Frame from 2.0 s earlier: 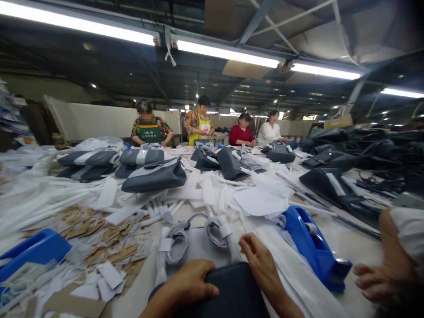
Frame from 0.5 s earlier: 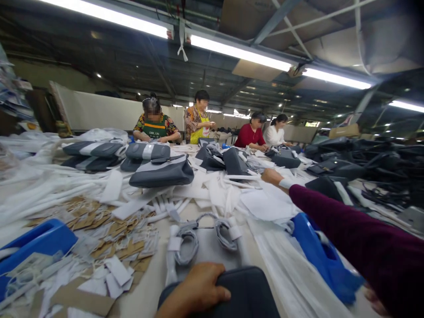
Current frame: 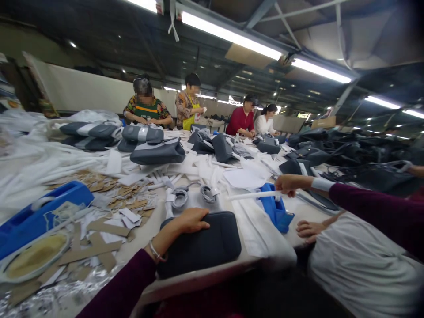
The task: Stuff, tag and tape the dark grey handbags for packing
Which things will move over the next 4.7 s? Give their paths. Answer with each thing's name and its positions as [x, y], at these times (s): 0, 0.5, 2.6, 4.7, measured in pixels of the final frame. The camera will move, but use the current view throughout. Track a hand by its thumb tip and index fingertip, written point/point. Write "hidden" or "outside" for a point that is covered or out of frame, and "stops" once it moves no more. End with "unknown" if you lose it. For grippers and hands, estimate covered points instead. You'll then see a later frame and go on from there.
white foam stick: [253, 195] [251, 206] hidden hidden
right hand: [285, 192]/[279, 194] [276, 204]/[269, 203] [200, 212]/[194, 209] [122, 218]/[117, 221]

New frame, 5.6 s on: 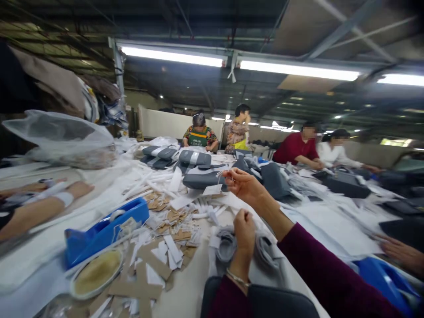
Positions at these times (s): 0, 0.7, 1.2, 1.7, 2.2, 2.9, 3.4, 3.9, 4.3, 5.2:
brown hang tag with string: [213, 190] [303, 257] [291, 247] [279, 240] [275, 239] [284, 212] hidden hidden hidden [263, 224]
right hand: [231, 174]/[234, 175] [287, 219]/[288, 219] [281, 217]/[286, 215] [260, 218]/[264, 213] [265, 213]/[262, 214] [272, 206]/[269, 208] unknown

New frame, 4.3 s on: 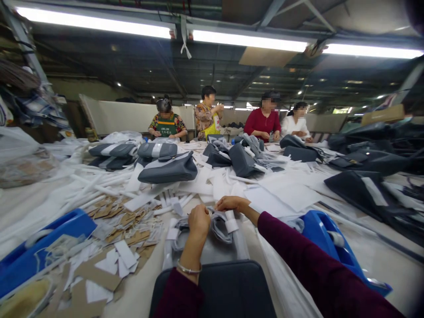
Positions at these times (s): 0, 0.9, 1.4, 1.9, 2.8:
brown hang tag with string: hidden [220, 206] [213, 205] [213, 206] [233, 198]
left hand: [204, 216]/[209, 216] [208, 208]/[204, 204] [204, 201]/[200, 199] [202, 200]/[200, 192] [214, 209]/[222, 204]
right hand: [219, 213]/[217, 213] [217, 202]/[214, 203] [220, 203]/[219, 200] [213, 207]/[216, 205] [232, 199]/[227, 200]

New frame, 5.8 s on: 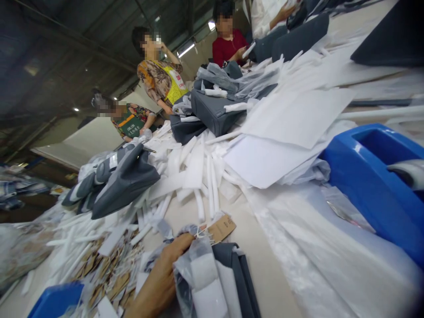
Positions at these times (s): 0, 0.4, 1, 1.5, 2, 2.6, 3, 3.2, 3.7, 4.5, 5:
brown hang tag with string: [221, 229] [209, 238] [205, 231] [186, 228] [171, 244] [168, 244] [177, 239] [177, 238] [177, 237] [171, 237] [172, 235]
left hand: [202, 250]/[206, 244] [183, 240]/[190, 242] [189, 244]/[197, 243] [183, 236]/[190, 235] [169, 237]/[166, 235] [157, 241]/[159, 231] [159, 235]/[161, 228] [166, 235]/[164, 225] [166, 234]/[160, 223] [159, 245]/[158, 239] [157, 240]/[157, 233]

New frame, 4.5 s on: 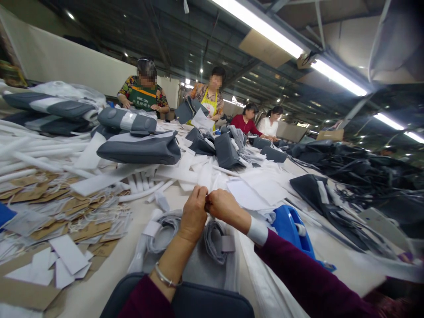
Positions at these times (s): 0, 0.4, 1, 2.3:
left hand: [201, 204]/[209, 199] [203, 200]/[211, 195] [209, 206]/[211, 207] [201, 211]/[205, 216]
right hand: [210, 205]/[209, 206] [206, 202]/[205, 200] [212, 197]/[215, 206] [141, 207]/[120, 211]

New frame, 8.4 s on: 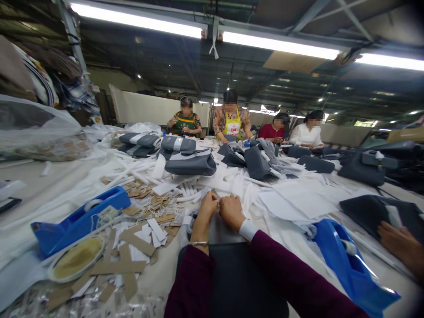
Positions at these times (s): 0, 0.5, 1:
left hand: [215, 204]/[217, 201] [219, 209]/[220, 211] unknown
right hand: [223, 205]/[222, 207] [227, 211]/[223, 214] [232, 207]/[226, 203]

